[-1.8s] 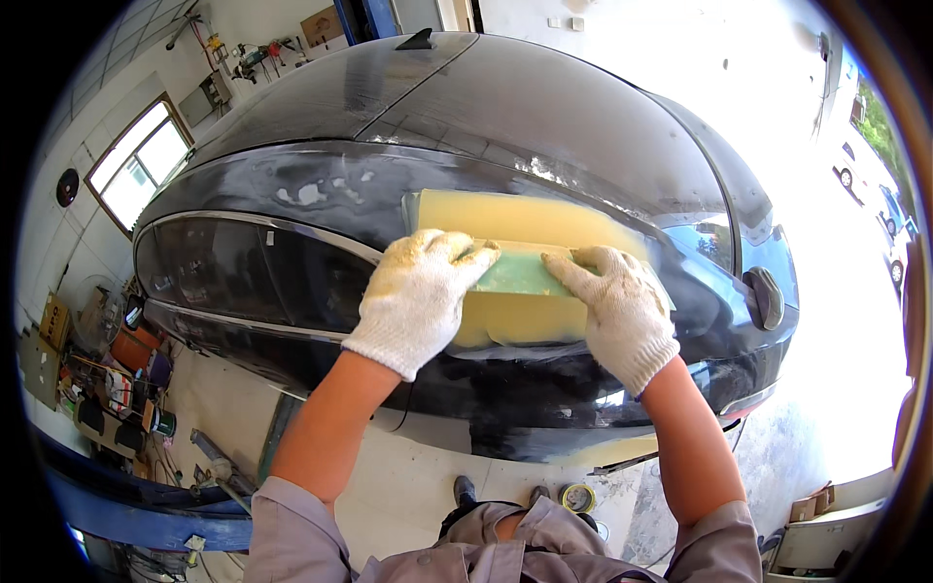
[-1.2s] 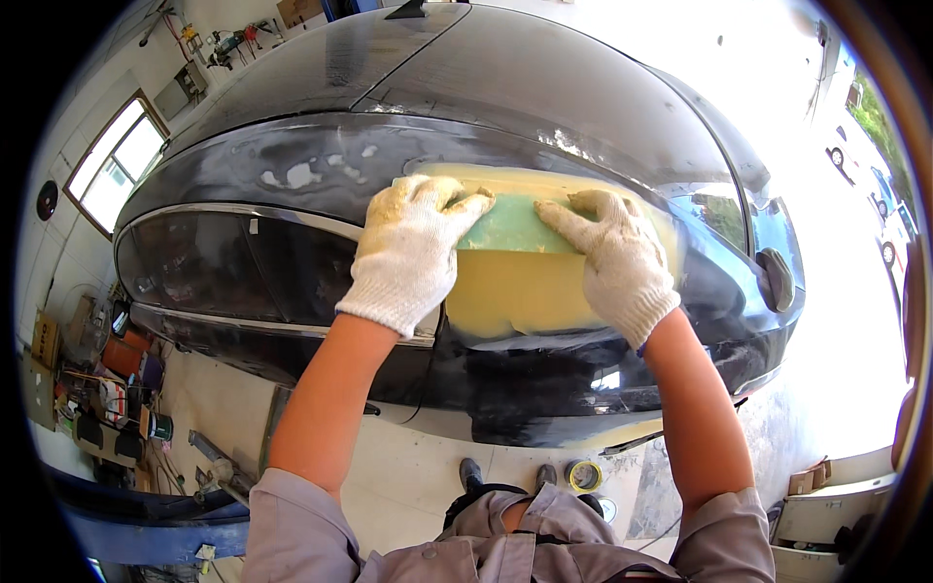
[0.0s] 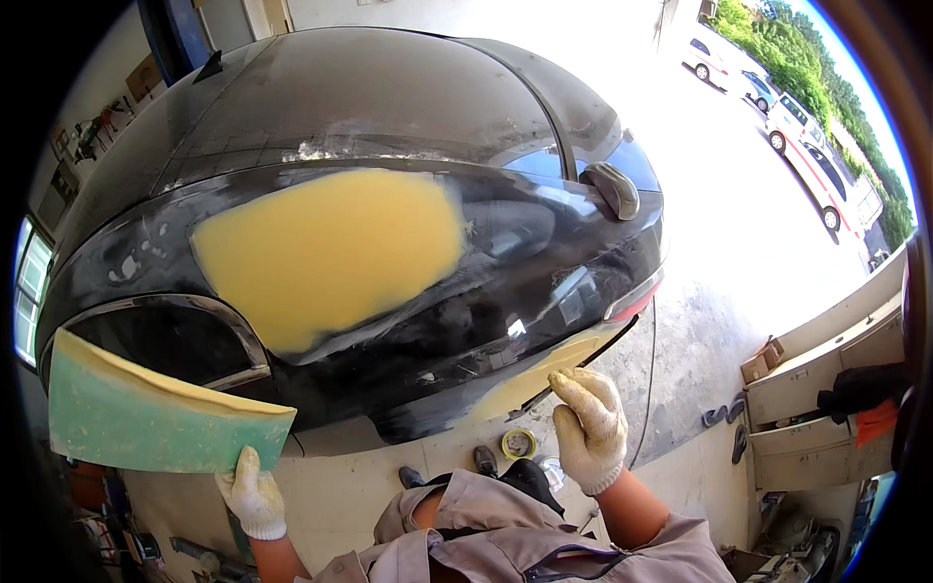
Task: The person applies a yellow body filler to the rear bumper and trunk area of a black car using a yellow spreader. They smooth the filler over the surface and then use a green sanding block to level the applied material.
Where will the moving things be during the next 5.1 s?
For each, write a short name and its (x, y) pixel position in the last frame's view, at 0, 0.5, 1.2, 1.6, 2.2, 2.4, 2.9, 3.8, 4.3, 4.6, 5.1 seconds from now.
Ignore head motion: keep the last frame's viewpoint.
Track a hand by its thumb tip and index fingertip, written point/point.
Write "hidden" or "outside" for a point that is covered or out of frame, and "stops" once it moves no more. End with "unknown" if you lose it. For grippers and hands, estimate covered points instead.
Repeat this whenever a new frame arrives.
wide green spreader: (168, 415) (212, 460) (255, 515) (300, 532) (370, 513) (375, 514) (435, 510) (457, 465) (545, 415) (581, 361) (578, 356)
blue rolling stool: hidden hidden hidden (473, 563) (521, 564) (520, 558) (487, 535) hidden hidden hidden hidden
left hand: (254, 452)/(237, 421) (284, 462)/(260, 437) (295, 524)/(289, 514) (346, 531)/(344, 524) (404, 527)/(403, 527) (401, 528)/(402, 528) (458, 512)/(460, 505) (437, 489)/(438, 479) (525, 423)/(537, 412) (562, 370)/(580, 355) (562, 371)/(580, 355)
right hand: (559, 414)/(549, 388) (545, 427)/(536, 413) (474, 531)/(472, 522) (518, 532)/(515, 524) (526, 582)/(544, 575) (520, 573)/(534, 556) (524, 551)/(528, 546) (523, 498)/(523, 492) (564, 420)/(563, 411) (592, 367)/(597, 356) (589, 361)/(592, 348)

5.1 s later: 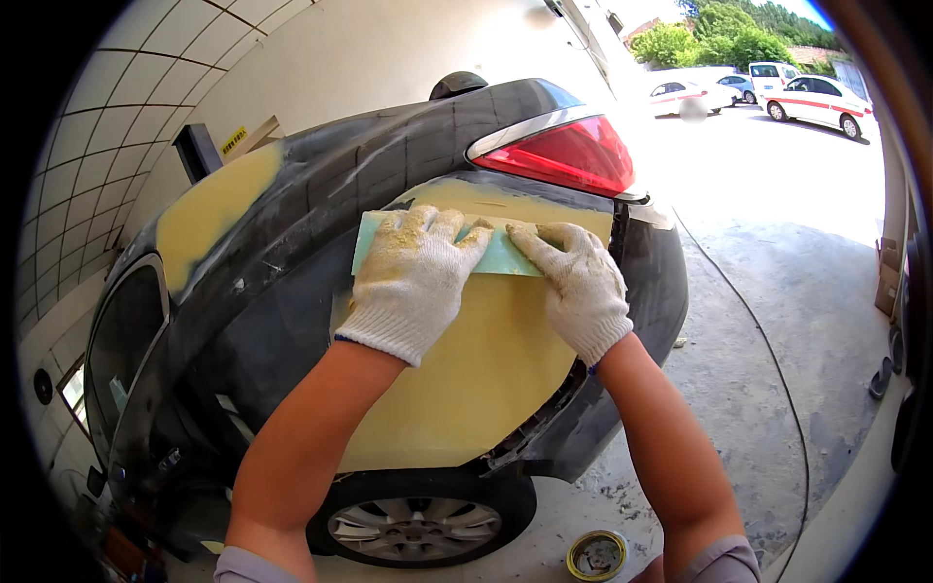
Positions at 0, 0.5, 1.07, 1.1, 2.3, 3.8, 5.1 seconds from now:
wide green spreader: (488, 248) (491, 229) (414, 415) (411, 425) (448, 320) (494, 272) (408, 460)
left hand: (461, 274)/(478, 234) (460, 245)/(484, 212) (373, 434)/(399, 409) (371, 443)/(396, 417) (404, 335)/(440, 306) (461, 291)/(488, 253) (361, 479)/(391, 453)
right hand: (549, 277)/(517, 235) (553, 259)/(521, 220) (464, 444)/(433, 407) (462, 451)/(430, 416) (510, 351)/(476, 311) (552, 304)/(528, 261) (459, 491)/(425, 456)

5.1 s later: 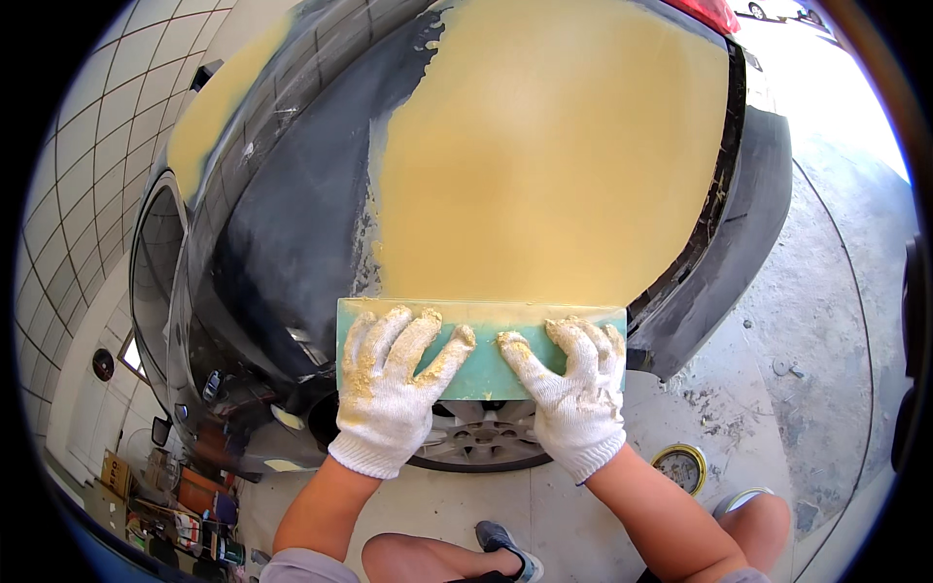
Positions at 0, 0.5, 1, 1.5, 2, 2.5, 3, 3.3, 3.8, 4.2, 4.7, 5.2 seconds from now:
wide green spreader: (483, 350) (424, 482) (310, 480) (327, 492) (331, 494) (374, 499) (399, 503) (389, 491) (421, 490) (393, 480) (446, 509) (512, 513)
small metal putty scraper: hidden (390, 375) (390, 375) (378, 376) (396, 364) (450, 478) (473, 544) (493, 543) (511, 500) (525, 465) (503, 471) (443, 509)
filler-coated wide putty knife: hidden (360, 384) (360, 384) (360, 384) (373, 372) (412, 491) (478, 478) (484, 514) (500, 550) (472, 561) (481, 569) (513, 550)
left hand: (420, 380)/(460, 341) (372, 502)/(389, 473) (350, 492)/(345, 479) (368, 503)/(364, 496) (367, 498)/(360, 483) (376, 501)/(394, 491) (406, 482)/(420, 472) (406, 479)/(418, 469) (445, 487)/(459, 474) (437, 493)/(447, 485) (505, 521)/(499, 486) (528, 488)/(542, 471)
right hand: (546, 391)/(506, 343) (468, 536)/(419, 506) (453, 419)/(447, 411) (431, 334)/(437, 347) (436, 329)/(438, 336) (492, 469)/(495, 466) (524, 533)/(520, 517) (542, 492)/(532, 483) (497, 519)/(497, 523) (584, 431)/(569, 414) (544, 458)/(544, 452) (488, 510)/(492, 493)

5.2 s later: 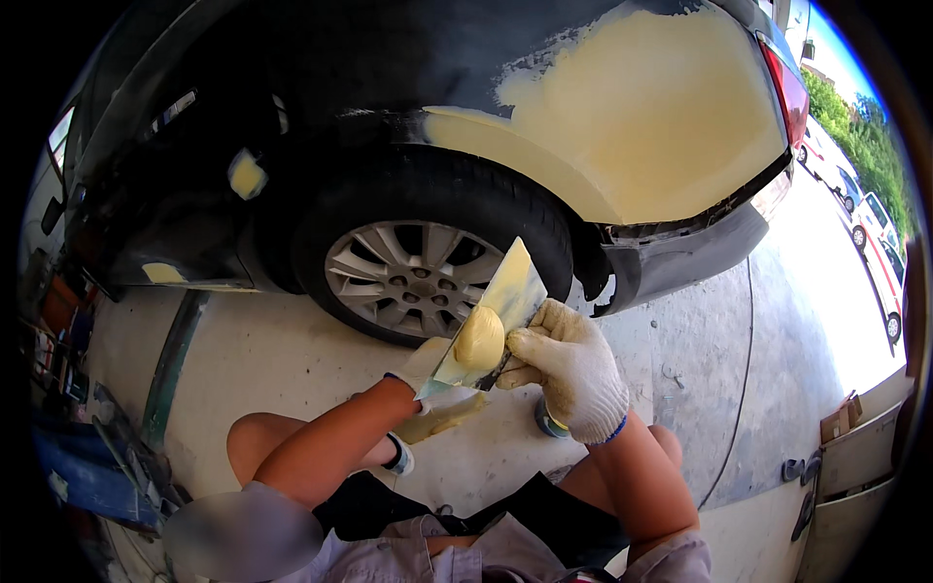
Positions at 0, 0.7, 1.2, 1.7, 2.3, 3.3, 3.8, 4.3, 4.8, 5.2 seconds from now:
wide green spreader: (445, 376) (419, 322) (416, 387) (422, 389) (417, 288) (472, 333) (485, 350) (478, 347) (506, 355) (506, 355)
small metal putty scraper: (503, 303) (521, 301) (602, 344) (562, 367) (580, 345) (614, 325) (597, 372) (599, 368) (632, 346) (615, 296)
filler-coated wide putty knife: (440, 418) (427, 409) hidden hidden (410, 397) (436, 412) (454, 408) (447, 394) (469, 345) (519, 351)
left hand: (478, 350)/(486, 342) (460, 354)/(464, 326) (472, 332)/(452, 348) (479, 332)/(464, 345) (453, 327)/(449, 313) (478, 365)/(469, 359) (479, 375)/(471, 371) (465, 359)/(458, 360) (435, 325)/(452, 310) (480, 309)/(509, 301)
right hand: (512, 332)/(502, 321) (535, 319)/(525, 313) (613, 325)/(602, 330) (576, 366)/(572, 359) (578, 349)/(572, 342) (628, 308)/(602, 294) (622, 365)/(612, 359) (624, 363)/(616, 357) (642, 364)/(638, 348) (622, 325)/(614, 302)

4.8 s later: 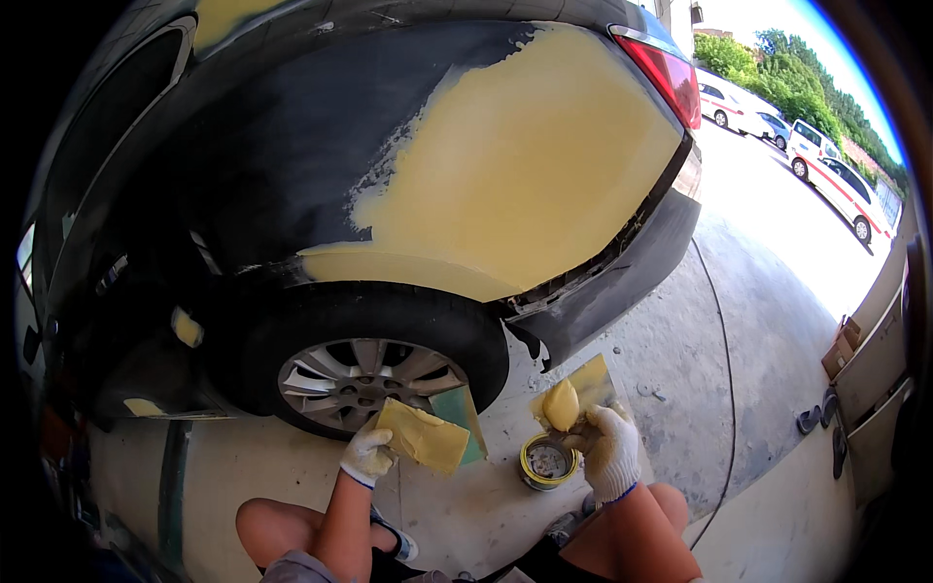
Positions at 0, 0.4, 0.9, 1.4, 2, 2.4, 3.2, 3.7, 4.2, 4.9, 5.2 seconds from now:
small metal putty scraper: (574, 396) (526, 367) (453, 450) (507, 410) (526, 399) (510, 402) (490, 388) (613, 406) (608, 379) (497, 303) (477, 296)
filler-coated wide putty knife: (424, 436) (464, 434) (452, 453) (428, 441) (396, 365) (388, 367) (349, 380) hidden hidden hidden hidden
left hand: (387, 426)/(400, 408) (419, 404)/(444, 390) (432, 401)/(460, 394) (385, 386)/(413, 384) (328, 325)/(351, 314) (328, 339)/(343, 324) (310, 346)/(328, 331) (515, 370)/(513, 358) (508, 373)/(497, 364) (491, 378)/(493, 357) (506, 377)/(513, 347)
right hand: (589, 411)/(582, 396) (539, 394)/(530, 371) (467, 468)/(456, 446) (532, 416)/(515, 385) (540, 406)/(525, 378) (518, 426)/(512, 397) (499, 406)/(495, 373) (625, 412)/(628, 388) (619, 390)/(623, 363) (502, 331)/(492, 290) (488, 329)/(469, 283)

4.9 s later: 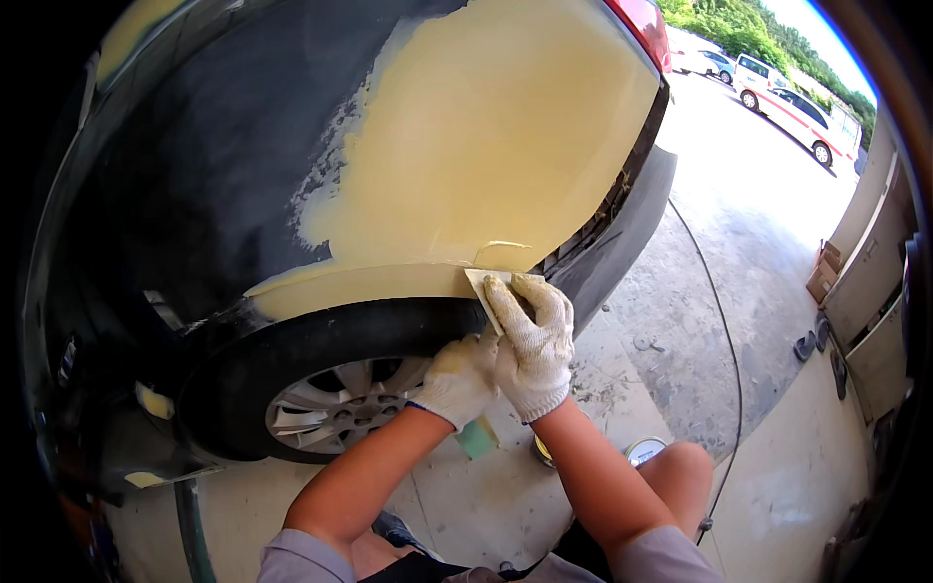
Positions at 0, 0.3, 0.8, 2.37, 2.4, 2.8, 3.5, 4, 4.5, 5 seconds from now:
small metal putty scraper: (499, 294) (475, 291) (441, 273) (485, 294) (471, 289) (363, 256) (368, 263) (516, 264) (571, 279) (652, 305)
left hand: (498, 369)/(495, 346) (516, 367)/(516, 333) (523, 360)/(523, 326) (518, 357)/(518, 314) (519, 355)/(517, 315) (529, 352)/(529, 335) (528, 355)/(528, 336) (515, 359)/(518, 300) (503, 352)/(509, 299) (508, 365)/(509, 308)
right hand: (509, 324)/(492, 281) (494, 326)/(465, 279) (443, 310)/(405, 262) (518, 322)/(468, 305) (507, 316)/(454, 294) (413, 281)/(351, 263) (415, 281)/(351, 267) (531, 287)/(495, 271) (581, 298)/(561, 282) (661, 323)/(654, 298)

